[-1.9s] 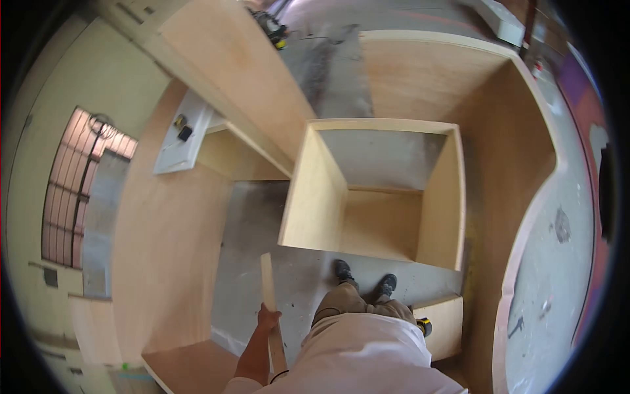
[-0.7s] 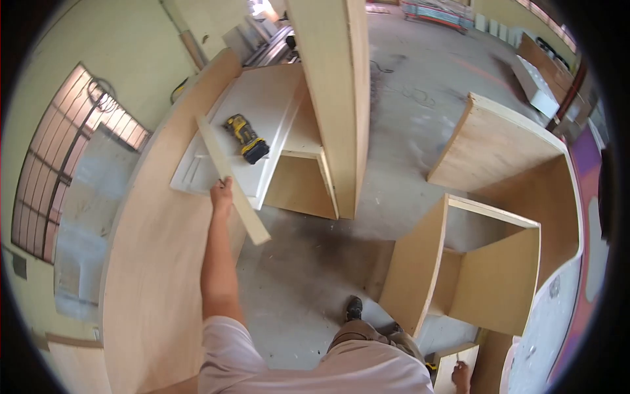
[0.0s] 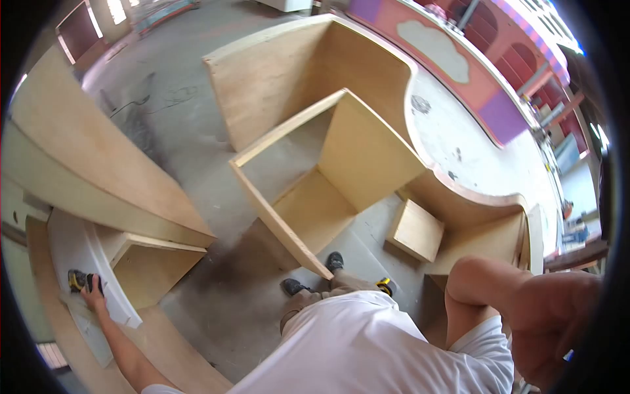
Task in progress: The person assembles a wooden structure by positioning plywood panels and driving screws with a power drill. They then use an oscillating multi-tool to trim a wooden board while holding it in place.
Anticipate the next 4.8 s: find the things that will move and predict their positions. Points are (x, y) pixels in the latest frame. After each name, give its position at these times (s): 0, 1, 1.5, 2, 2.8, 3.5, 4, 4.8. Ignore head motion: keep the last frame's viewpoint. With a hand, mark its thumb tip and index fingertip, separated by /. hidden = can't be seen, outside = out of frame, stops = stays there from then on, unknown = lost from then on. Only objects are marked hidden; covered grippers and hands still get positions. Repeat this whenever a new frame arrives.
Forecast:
yellow and black oscillating multi-tool: (85, 282) (249, 282) (476, 205) (474, 140) (389, 44) stops
left hand: (94, 273)/(87, 283) (309, 376)/(234, 341) (484, 241)/(479, 220) (449, 152)/(441, 146) (393, 133)/(379, 131) (395, 127)/(381, 127) (401, 138)/(394, 146) (492, 223)/(492, 228)

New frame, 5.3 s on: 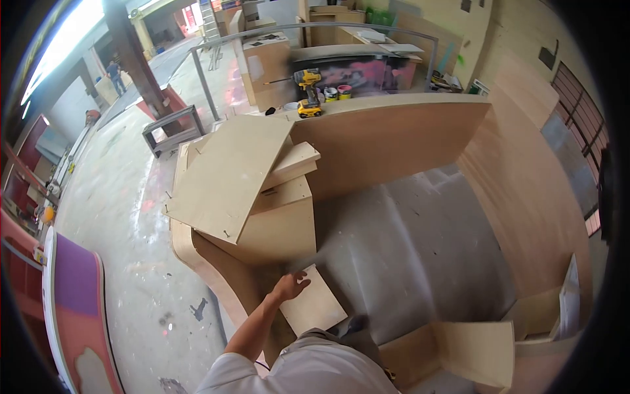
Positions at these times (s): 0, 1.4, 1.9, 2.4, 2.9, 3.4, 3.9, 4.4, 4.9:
yellow and black cordless drill: (308, 92) (380, 174) (398, 359) outside outside outside hidden outside outside
left hand: (309, 282)/(304, 274) (282, 291)/(280, 291) (290, 304)/(289, 298) (381, 343)/(384, 338) outside outside outside outside outside
right hand: (427, 392)/(424, 393) (373, 161)/(375, 161) (395, 359)/(397, 355) outside unknown

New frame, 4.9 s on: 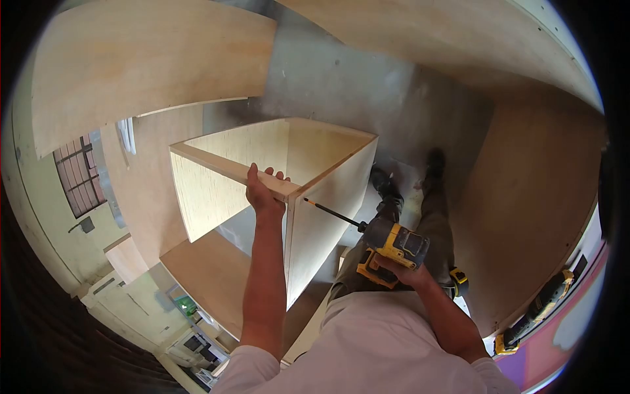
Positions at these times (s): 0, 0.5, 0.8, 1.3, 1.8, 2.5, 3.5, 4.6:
yellow and black cordless drill: (392, 250) (394, 252) (391, 252) (389, 257) (388, 257) (387, 259) (402, 253) (408, 256)
left hand: (253, 164)/(261, 171) (255, 163)/(263, 168) (254, 166)/(261, 170) (254, 166)/(261, 171) (251, 167)/(260, 172) (249, 168)/(259, 172) (249, 170)/(258, 174) (312, 202)/(320, 199)
right hand: (375, 259)/(378, 249) (374, 262)/(376, 250) (371, 265)/(373, 253) (370, 272)/(369, 257) (371, 274)/(368, 259) (372, 272)/(369, 257) (384, 263)/(384, 254) (388, 267)/(394, 248)

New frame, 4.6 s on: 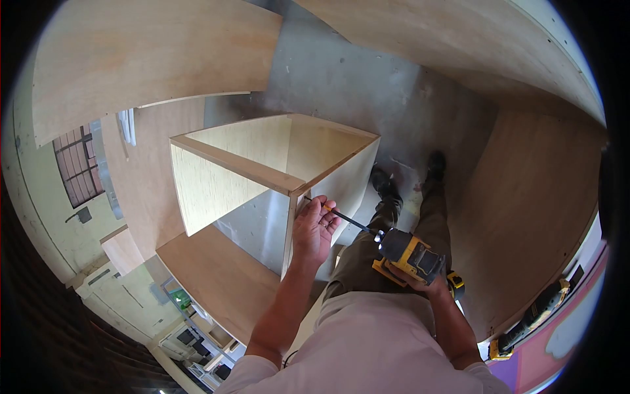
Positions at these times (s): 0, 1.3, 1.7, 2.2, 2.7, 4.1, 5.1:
open plywood cabinet box: (274, 182) (274, 182) (274, 182) (274, 182) (274, 182) (277, 195) (214, 213)
yellow and black cordless drill: (408, 259) (412, 256) (416, 260) (421, 269) (413, 194) (175, 94) (157, 107)
thick plywood cross rail: (231, 163) (231, 163) (231, 163) (231, 163) (231, 163) (257, 150) (191, 206)
small dark screw: (308, 199) (309, 198) (314, 197) (316, 187) (203, 212) hidden hidden
left hand: (315, 201)/(323, 198) (318, 201)/(327, 199) (321, 205)/(331, 201) (315, 196)/(331, 195) (197, 227)/(199, 222) (298, 243)/(311, 241) (213, 233)/(215, 228)
right hand: (388, 269)/(395, 250) (393, 266)/(394, 252) (395, 265)/(400, 248) (399, 279)/(408, 249) (381, 222)/(380, 193) (175, 103)/(178, 98) (159, 114)/(162, 112)

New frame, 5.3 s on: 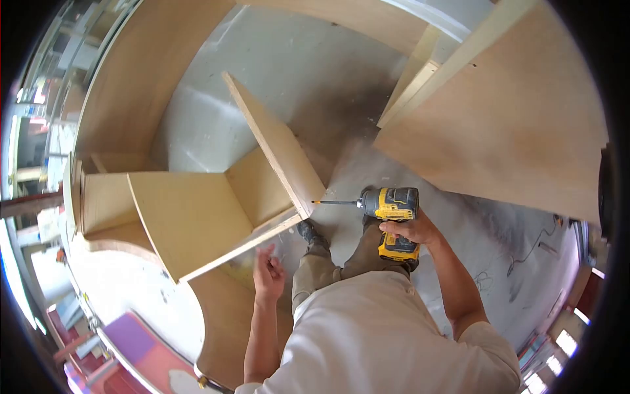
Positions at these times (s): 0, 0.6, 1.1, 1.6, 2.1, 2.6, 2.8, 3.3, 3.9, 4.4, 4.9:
open plywood cabinet box: (234, 192) (241, 185) (237, 184) (233, 185) (232, 188) (229, 196) (229, 198) (228, 197) (221, 188) stops
yellow and black cordless drill: (396, 219) (387, 219) (384, 206) (385, 205) (388, 201) (395, 193) (397, 191) (399, 187) (396, 189) (405, 185) (412, 199)
thick plywood cross rail: (242, 249) (241, 249) (239, 247) (238, 251) (238, 251) (234, 255) (232, 256) (230, 257) (207, 256) (212, 215) (310, 55)
left hand: (260, 249)/(274, 248) (250, 226)/(259, 230) (254, 227)/(259, 231) (253, 229)/(258, 232) (251, 231)/(258, 232) (252, 231)/(260, 229) (251, 232)/(260, 230) (247, 231)/(256, 232) (294, 256)/(283, 254) (303, 259)/(299, 256) (317, 142)/(308, 139)
right hand: (382, 227)/(384, 216) (384, 219)/(384, 213) (379, 205)/(375, 205) (382, 204)/(376, 205) (385, 204)/(378, 203) (386, 203)/(379, 203) (385, 202)/(379, 202) (387, 202)/(380, 201) (387, 203)/(378, 201) (392, 202)/(387, 195) (398, 204)/(401, 194)

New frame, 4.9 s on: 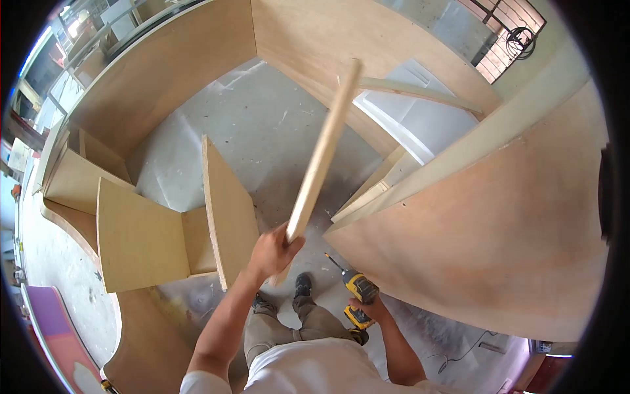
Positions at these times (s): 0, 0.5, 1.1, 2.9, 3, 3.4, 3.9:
yellow and black oscillating multi-tool: (108, 387) (108, 387) (108, 387) (108, 387) (108, 387) (108, 387) outside
yellow and black cordless drill: (360, 297) (371, 319) (362, 317) hidden (330, 256) stops
thick plywood cross rail: (321, 163) (417, 147) (435, 149) (435, 149) (435, 149) hidden hidden
left hand: (302, 241)/(294, 235) (411, 155)/(404, 153) (369, 147)/(368, 143) unknown
right hand: (349, 302)/(353, 293) (360, 315)/(365, 307) (351, 318)/(357, 312) unknown

